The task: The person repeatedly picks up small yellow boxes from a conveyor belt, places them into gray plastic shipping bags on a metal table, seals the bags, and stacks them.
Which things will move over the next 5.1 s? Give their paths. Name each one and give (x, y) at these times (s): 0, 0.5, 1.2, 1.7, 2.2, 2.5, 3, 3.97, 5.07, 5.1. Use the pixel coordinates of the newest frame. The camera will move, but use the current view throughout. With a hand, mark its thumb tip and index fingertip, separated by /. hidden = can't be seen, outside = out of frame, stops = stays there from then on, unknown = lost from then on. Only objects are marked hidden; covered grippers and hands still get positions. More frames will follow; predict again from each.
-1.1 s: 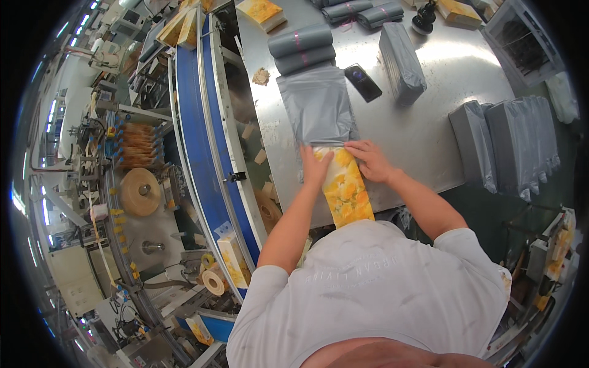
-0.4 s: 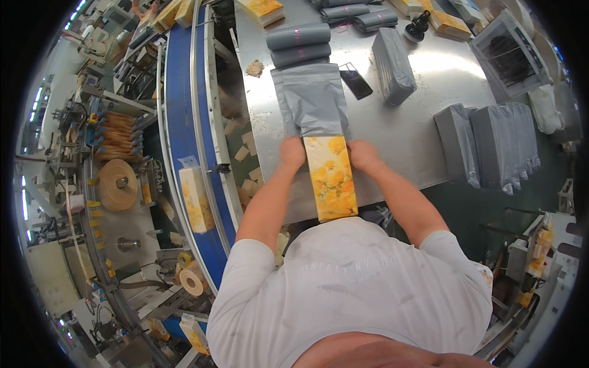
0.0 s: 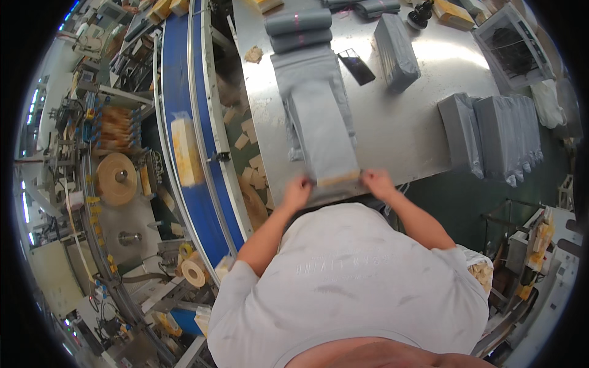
gray plastic shipping bag: (324, 133) (323, 117) (326, 121) (321, 125) (322, 106) (316, 105) (428, 135) (441, 137) stops
yellow floral box: hidden hidden hidden hidden hidden hidden hidden (223, 247) (327, 164) (327, 166)
gray plastic shipping bag: hidden hidden hidden hidden hidden hidden (317, 98) (317, 98) (317, 98) (313, 86)
left hand: (312, 187)/(311, 186) (307, 186)/(308, 185) (327, 149)/(302, 130) (319, 184)/(327, 177) (305, 157)/(303, 156) (309, 144)/(305, 136) (342, 180)/(344, 169) (229, 257)/(215, 257) (316, 125)/(300, 110) (315, 127)/(301, 111)
right hand: (361, 185)/(362, 186) (310, 184)/(309, 180) (346, 201)/(348, 198) (391, 176)/(383, 167) (356, 143)/(357, 148) (345, 131)/(352, 125) (442, 168)/(452, 156) (334, 162)/(328, 141) (347, 135)/(345, 124) (347, 134)/(344, 122)

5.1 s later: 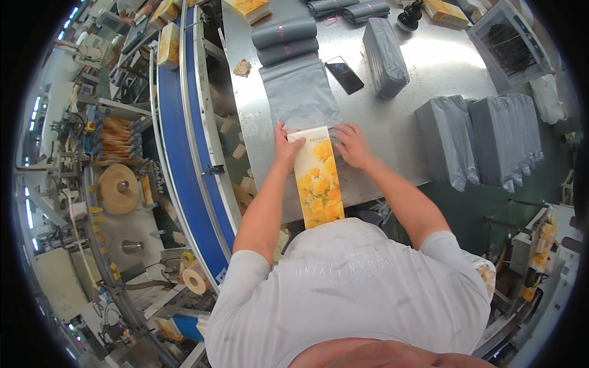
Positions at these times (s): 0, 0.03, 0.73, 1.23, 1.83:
yellow floral box: (317, 177) (316, 178) (325, 177) (331, 202) hidden
gray plastic shipping bag: (300, 97) (300, 98) (298, 105) (318, 145) (312, 131)
left hand: (304, 138)/(288, 123) (303, 140)/(289, 124) (305, 150)/(301, 149) (306, 197)/(302, 195) (300, 196)/(301, 193)
right hand: (336, 147)/(334, 135) (336, 145)/(332, 133) (344, 142)/(341, 129) (351, 193)/(356, 192) (306, 196)/(303, 189)

